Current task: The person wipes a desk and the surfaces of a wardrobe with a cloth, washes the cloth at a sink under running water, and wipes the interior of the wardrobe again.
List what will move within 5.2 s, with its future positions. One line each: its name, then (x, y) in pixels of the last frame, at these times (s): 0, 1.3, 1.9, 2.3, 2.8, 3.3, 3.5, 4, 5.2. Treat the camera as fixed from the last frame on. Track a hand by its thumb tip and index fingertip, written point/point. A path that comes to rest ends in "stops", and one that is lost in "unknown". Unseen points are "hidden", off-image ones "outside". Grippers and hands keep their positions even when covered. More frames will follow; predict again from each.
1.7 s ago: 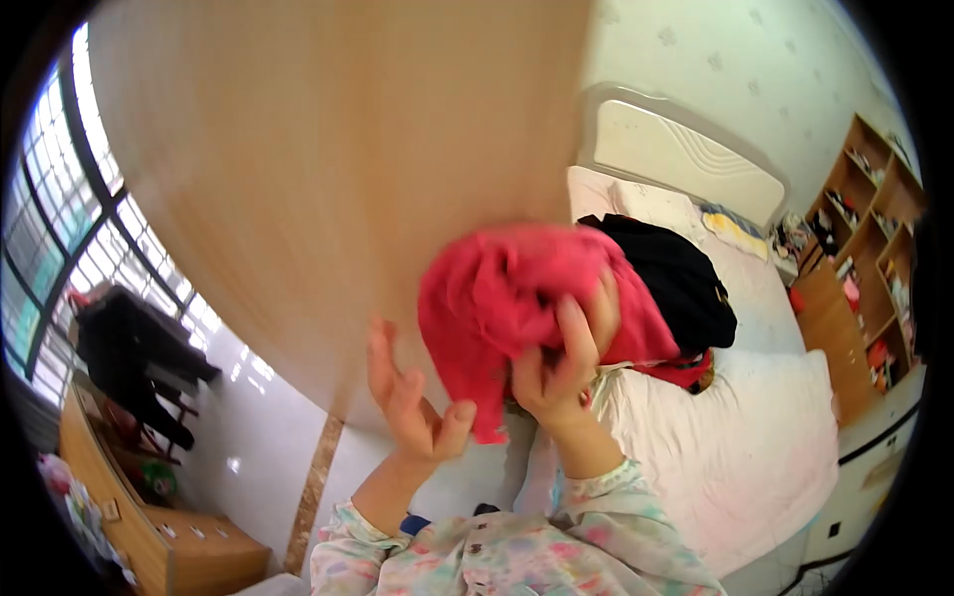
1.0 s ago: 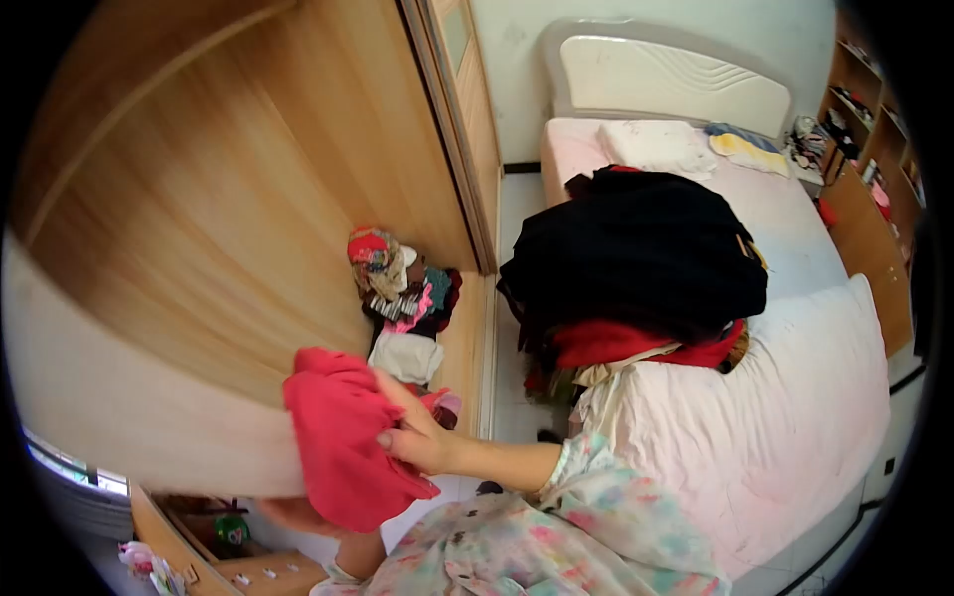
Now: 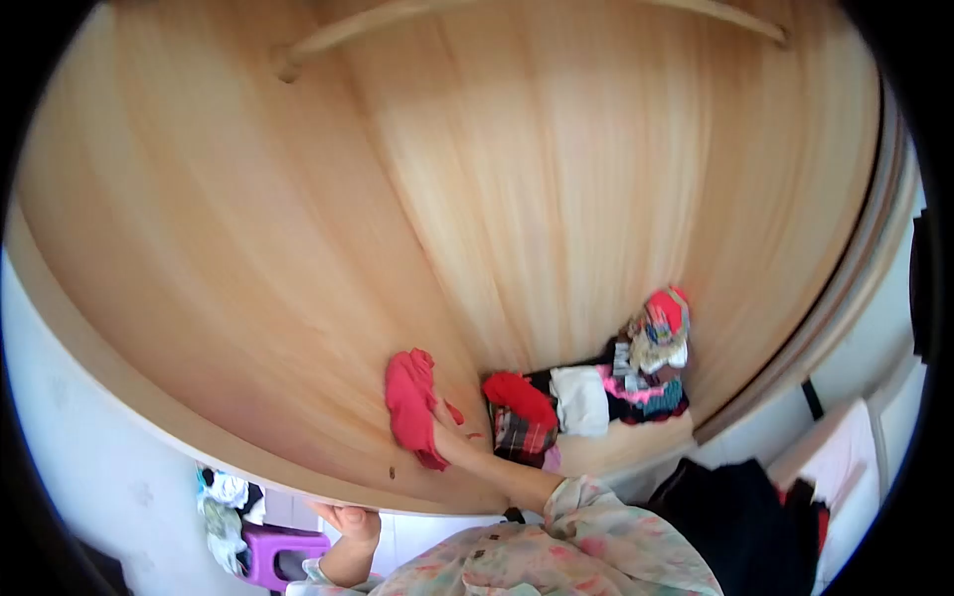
red cloth: (413, 404) (379, 247) (342, 28) (559, 5) outside (745, 29) (758, 36) (800, 235) hidden
left hand: (348, 520)/(300, 462) (363, 522)/(301, 505) (339, 51)/(275, 19) (340, 59)/(316, 22) outside outside (583, 3)/outside (690, 7)/outside outside
right hand: (406, 415)/(420, 374) (378, 234)/(384, 214) (345, 23)/(336, 4) (573, 3)/outside outside (746, 23)/(754, 4) (774, 37)/(770, 15) (798, 233)/(796, 211) unknown

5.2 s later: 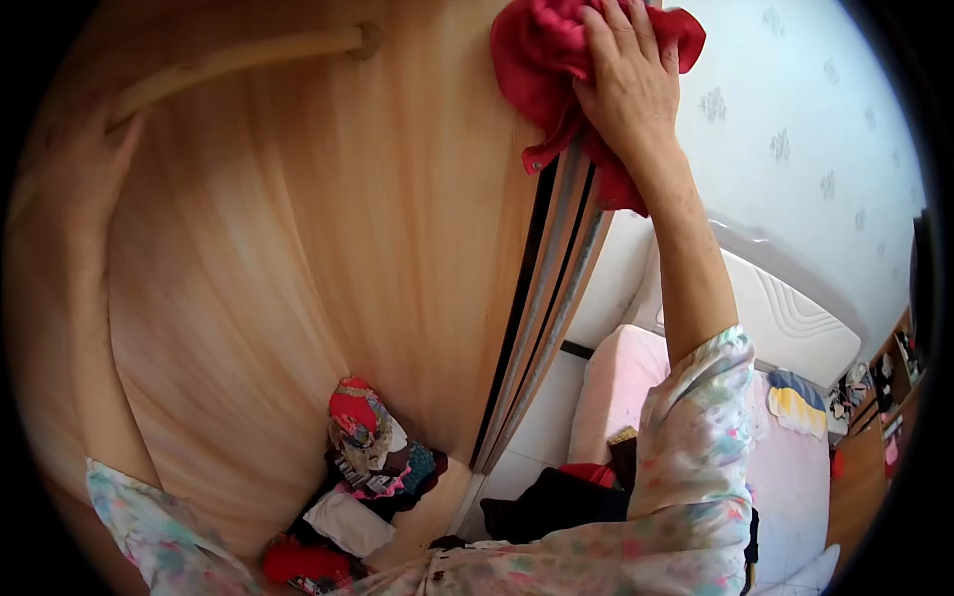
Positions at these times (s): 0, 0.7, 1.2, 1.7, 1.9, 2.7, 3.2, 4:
red cloth: (574, 74) (448, 278) (383, 43) (267, 242) (189, 142) (104, 275) (74, 289) (136, 401)
left hand: (121, 114)/(110, 83) (135, 122)/(122, 87) (134, 126)/(120, 91) (147, 278)/(150, 229) (84, 283)/(73, 235) (118, 308)/(107, 281) (77, 331)/(71, 304) (151, 427)/(130, 408)
right hand: (578, 69)/(583, 21) (451, 293)/(434, 262) (386, 56)/(389, 25) (267, 235)/(254, 208) (191, 131)/(203, 107) (125, 313)/(114, 282) (87, 330)/(74, 297) (161, 407)/(140, 404)

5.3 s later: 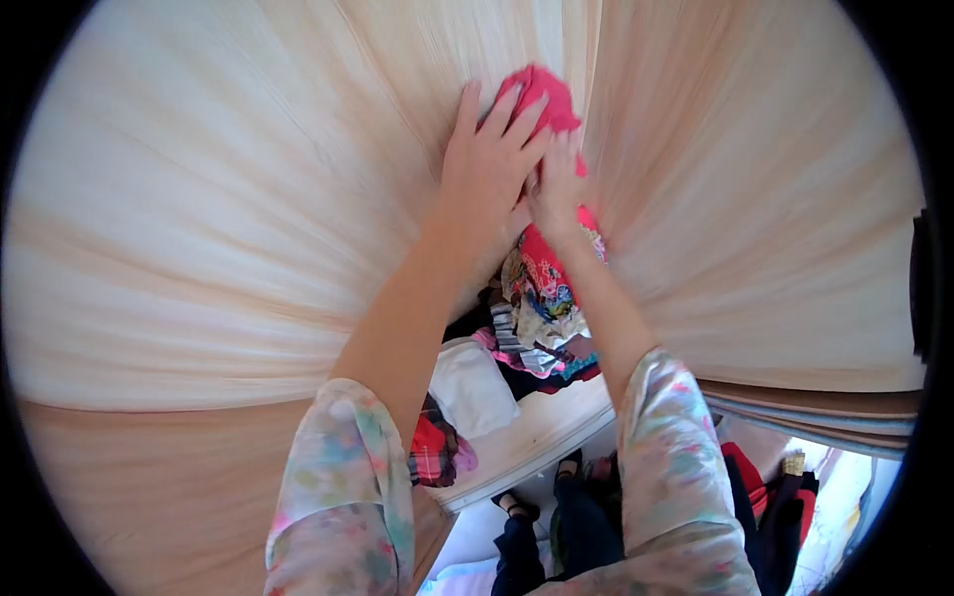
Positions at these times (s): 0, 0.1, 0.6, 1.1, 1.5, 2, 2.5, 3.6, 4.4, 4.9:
red cloth: (537, 110) (502, 185) (334, 337) (641, 226) (849, 231) (821, 276) (595, 439) (505, 466) (462, 493) (499, 475)
left hand: (520, 156)/(540, 127) (489, 231)/(507, 208) (334, 366)/(340, 347) (602, 280)/(600, 203) (821, 245)/(808, 187) (788, 292)/(789, 243) (594, 441)/(585, 429) (502, 475)/(502, 468) (449, 504)/(442, 501) (492, 489)/(481, 484)
right hand: (523, 166)/(538, 129) (486, 234)/(502, 204) (330, 362)/(343, 337) (666, 311)/(683, 230) (829, 281)/(848, 232) (807, 322)/(815, 287) (614, 442)/(606, 425) (514, 475)/(513, 466) (455, 506)/(451, 499) (495, 491)/(490, 480)

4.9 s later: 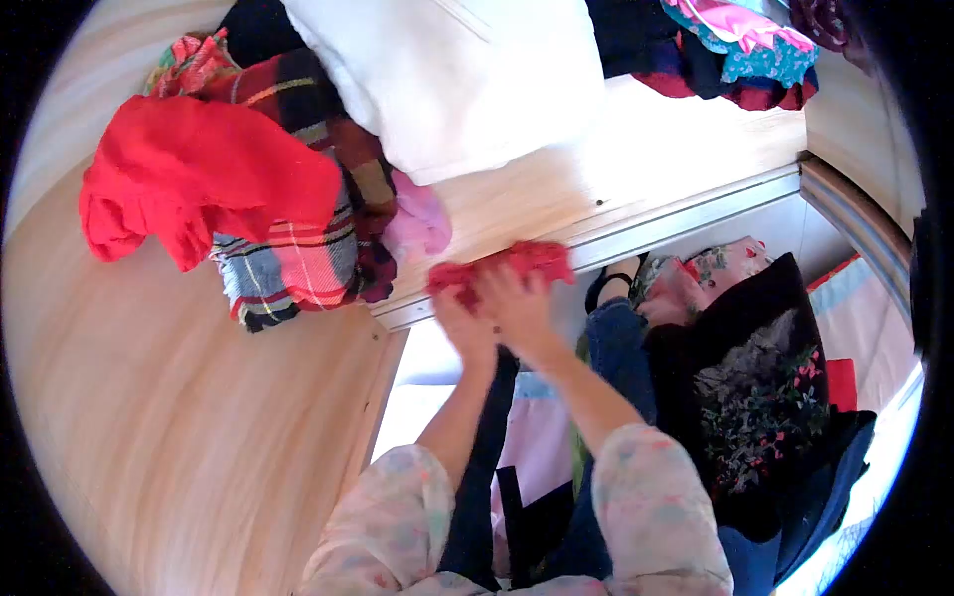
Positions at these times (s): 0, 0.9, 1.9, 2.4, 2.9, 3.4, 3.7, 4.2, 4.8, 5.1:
red cloth: (499, 271) (384, 316) (679, 213) (418, 343) (462, 583) outside hidden hidden outside outside
left hand: (482, 302)/(459, 288) (389, 338)/(384, 312) (669, 257)/(657, 214) (407, 343)/(407, 324) (365, 521)/(415, 521) unknown
right hand: (489, 310)/(479, 283) (365, 337)/(361, 313) (685, 242)/(684, 215) (432, 325)/(430, 313) outside/(442, 579) unknown

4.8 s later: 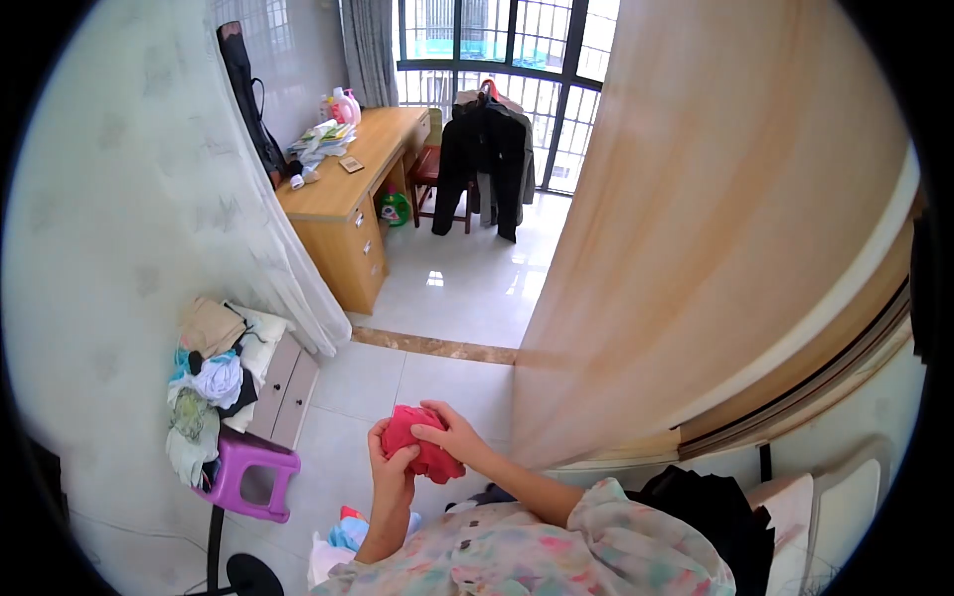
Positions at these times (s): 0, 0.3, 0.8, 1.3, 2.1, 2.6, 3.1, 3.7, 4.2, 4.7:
red cloth: (420, 443) (417, 334) (411, 248) (467, 182) (581, 148) (642, 150) (668, 150) (701, 160) (715, 183) (726, 192)
left hand: (414, 446)/(389, 418) (412, 337)/(395, 322) (399, 237)/(400, 231) (461, 168)/(464, 169) (578, 138)/(580, 143) (641, 142)/(644, 148) (667, 140)/(669, 146) (703, 157)/(702, 161) (716, 179)/(718, 184) (727, 191)/(727, 192)
right hand: (414, 427)/(420, 401) (412, 318)/(419, 307) (420, 236)/(426, 237) (478, 174)/(489, 183) (592, 149)/(595, 152) (656, 154)/(655, 156) (678, 156)/(676, 158) (708, 172)/(708, 176) (735, 178)/(739, 183) (740, 185)/(740, 184)

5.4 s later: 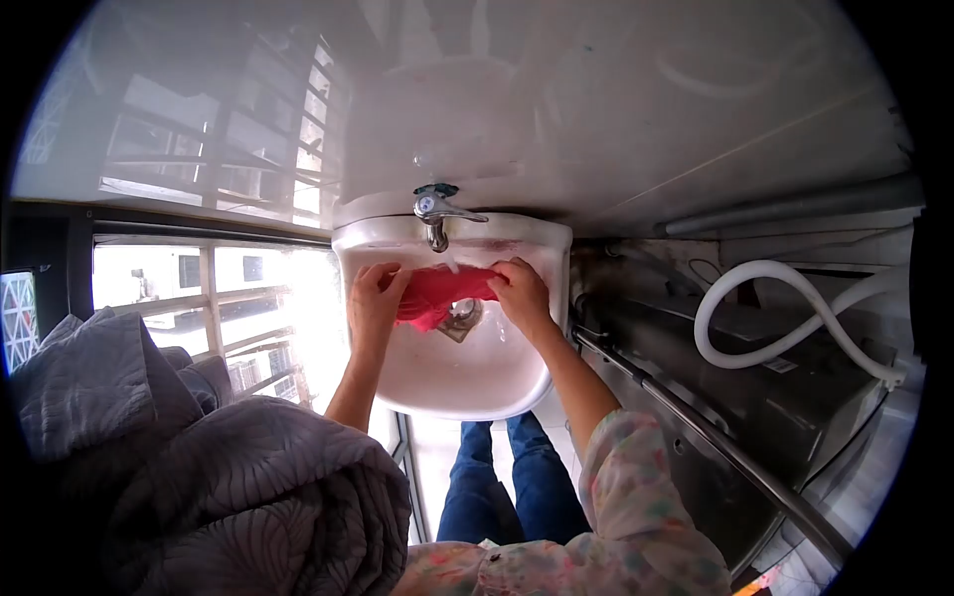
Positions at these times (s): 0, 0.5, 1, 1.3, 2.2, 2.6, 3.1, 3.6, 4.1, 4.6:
red cloth: (443, 292) (445, 291) (471, 310) (448, 292) (451, 314) (474, 309) (461, 294) (453, 298) (442, 294) (407, 280)
left hand: (403, 271)/(397, 266) (426, 284)/(458, 283) (466, 297)/(467, 282) (404, 275)/(404, 259) (425, 288)/(441, 283) (456, 299)/(468, 288) (481, 310)/(454, 294) (406, 274)/(415, 267) (406, 281)/(417, 263) (343, 270)/(355, 245)
right hand: (493, 280)/(493, 272) (455, 311)/(450, 314) (476, 280)/(471, 282) (506, 298)/(516, 288) (461, 331)/(459, 296) (490, 277)/(478, 258) (456, 272)/(463, 268) (484, 327)/(481, 302) (460, 319)/(463, 292) (448, 306)/(454, 285)

